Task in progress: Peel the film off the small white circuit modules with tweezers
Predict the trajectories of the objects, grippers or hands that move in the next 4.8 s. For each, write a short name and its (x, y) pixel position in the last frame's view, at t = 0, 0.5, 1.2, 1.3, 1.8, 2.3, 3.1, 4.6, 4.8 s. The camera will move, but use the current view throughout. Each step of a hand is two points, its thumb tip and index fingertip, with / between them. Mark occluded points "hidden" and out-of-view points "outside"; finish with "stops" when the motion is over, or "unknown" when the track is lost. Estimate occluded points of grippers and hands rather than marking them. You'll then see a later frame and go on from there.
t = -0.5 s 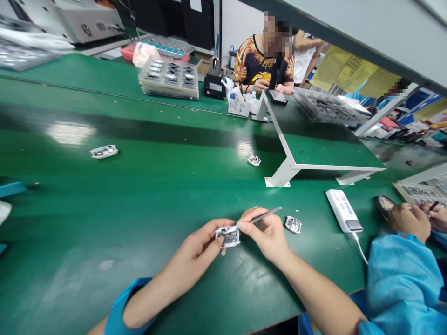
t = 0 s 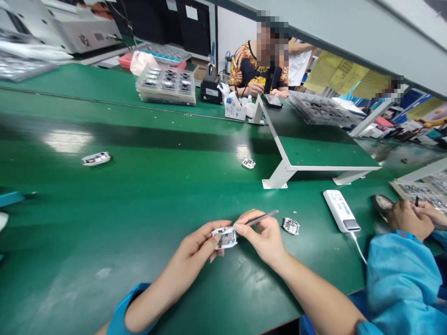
metal tweezers: (256, 221) (256, 222) (252, 249) (252, 249) (252, 234) (252, 231) (251, 231) stops
small white circuit module: (224, 237) (214, 250) (205, 250) (206, 250) (208, 250) (208, 251) (209, 249) (214, 249) (214, 255)
left hand: (225, 232)/(229, 224) (223, 229)/(228, 233) (223, 227)/(224, 233) (223, 228)/(225, 233) (222, 230)/(226, 236) (226, 232)/(226, 240) (227, 229)/(226, 238) (225, 231)/(227, 235) (223, 231)/(227, 233)
right hand: (236, 226)/(238, 224) (235, 227)/(237, 226) (230, 250)/(228, 250) (230, 250)/(228, 250) (234, 236)/(235, 237) stops

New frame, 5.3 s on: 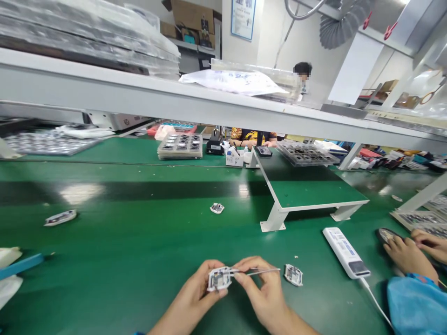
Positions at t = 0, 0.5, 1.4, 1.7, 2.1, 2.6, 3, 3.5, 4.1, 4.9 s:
metal tweezers: (251, 272) (249, 282) (257, 272) (254, 269) (250, 274) (250, 270) (249, 269) (248, 278) (250, 270) (251, 270)
small white circuit module: (219, 278) (191, 205) (180, 216) stops
small white circuit module: (217, 208) (217, 208) (227, 265) (230, 290) (220, 289) (217, 283) (215, 286) (215, 283) (219, 284) (220, 281)
left hand: (229, 286)/(225, 274) (204, 208)/(193, 194) (231, 270)/(222, 254) (236, 299)/(230, 281) (232, 302)/(228, 283) (226, 292)/(226, 278) (221, 284)/(227, 279) (222, 281)/(228, 278) (228, 292)/(227, 283) (228, 295)/(227, 280)
right hand: (238, 275)/(236, 274) (233, 284)/(235, 280) (243, 275)/(243, 273) (236, 276)/(237, 274) (233, 281)/(234, 280) (237, 273)/(237, 273) (235, 272)/(239, 273) (231, 284)/(234, 283) (235, 275)/(237, 273) (236, 275)/(239, 274)

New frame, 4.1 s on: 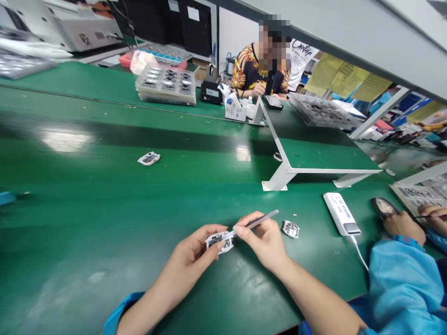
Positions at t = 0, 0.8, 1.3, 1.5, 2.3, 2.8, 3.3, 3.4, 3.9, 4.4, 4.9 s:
left hand: (227, 243)/(226, 233) (228, 246)/(225, 231) (224, 237)/(225, 231) (224, 238)/(226, 232) (224, 237)/(227, 233) (225, 234)/(226, 232) (220, 234)/(227, 232) (220, 236)/(228, 231) (224, 240)/(230, 234) stops

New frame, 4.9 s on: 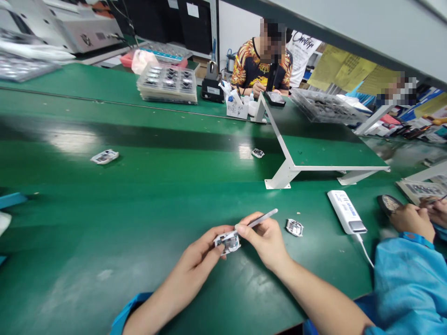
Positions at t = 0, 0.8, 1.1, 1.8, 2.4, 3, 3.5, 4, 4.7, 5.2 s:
metal tweezers: (254, 223) (255, 226) (255, 227) (256, 224) (258, 226) (259, 227) (257, 249) (256, 244) (255, 232) (255, 234)
small white circuit module: (227, 242) (224, 242) (224, 241) (225, 241) (225, 242) (224, 243) (218, 246) stops
left hand: (228, 242)/(233, 234) (224, 240)/(229, 230) (225, 238)/(229, 228) (225, 245)/(230, 232) (225, 239)/(229, 232) (223, 230)/(230, 230) (224, 231)/(226, 232) (225, 233)/(227, 236) stops
right hand: (236, 227)/(240, 229) (236, 235)/(239, 232) (235, 235)/(239, 232) (238, 230)/(242, 228) (238, 231)/(240, 232) (239, 231)/(241, 226) (233, 251)/(234, 251) (236, 245)/(236, 246) (237, 237)/(238, 236) (235, 240)/(236, 240)

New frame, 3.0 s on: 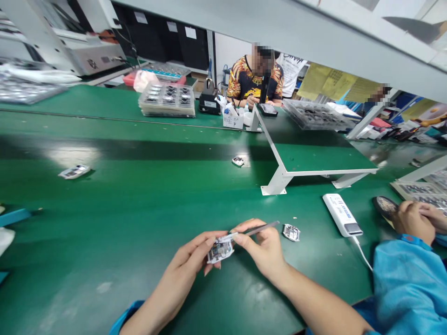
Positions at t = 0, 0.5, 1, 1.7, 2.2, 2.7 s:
metal tweezers: (254, 232) (250, 253) (249, 248) (249, 237) stops
left hand: (219, 237)/(227, 237) (220, 237)/(222, 239) (220, 239)/(224, 243) (224, 240)/(226, 244) stops
right hand: (234, 237)/(236, 232) (228, 256)/(228, 255) (230, 250)/(231, 251) (232, 243)/(233, 241) (231, 245)/(231, 245) (233, 242)/(233, 242)

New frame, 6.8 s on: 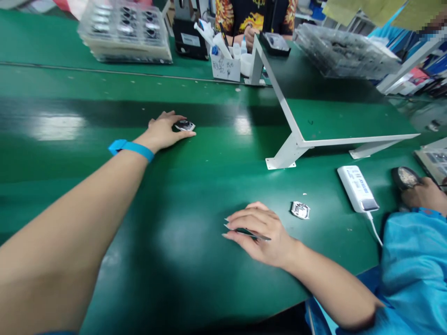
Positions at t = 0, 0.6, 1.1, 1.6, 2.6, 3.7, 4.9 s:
metal tweezers: (247, 232) (263, 221) (257, 229) (260, 225) (259, 232) (261, 222) (260, 228)
small white circuit module: (184, 126) (212, 194) (222, 229) (215, 235) (216, 240) (218, 241) (221, 239)
left hand: (196, 130)/(181, 119) (229, 206)/(221, 179) (234, 252)/(228, 205) (225, 247)/(224, 212) (223, 240)/(226, 221) (229, 250)/(227, 224) (217, 232)/(227, 220)
right hand: (227, 237)/(227, 233) (246, 224)/(247, 220) (238, 235)/(240, 229) (240, 230)/(241, 228) (234, 239)/(236, 239) (238, 230)/(241, 226) (235, 236)/(238, 235)

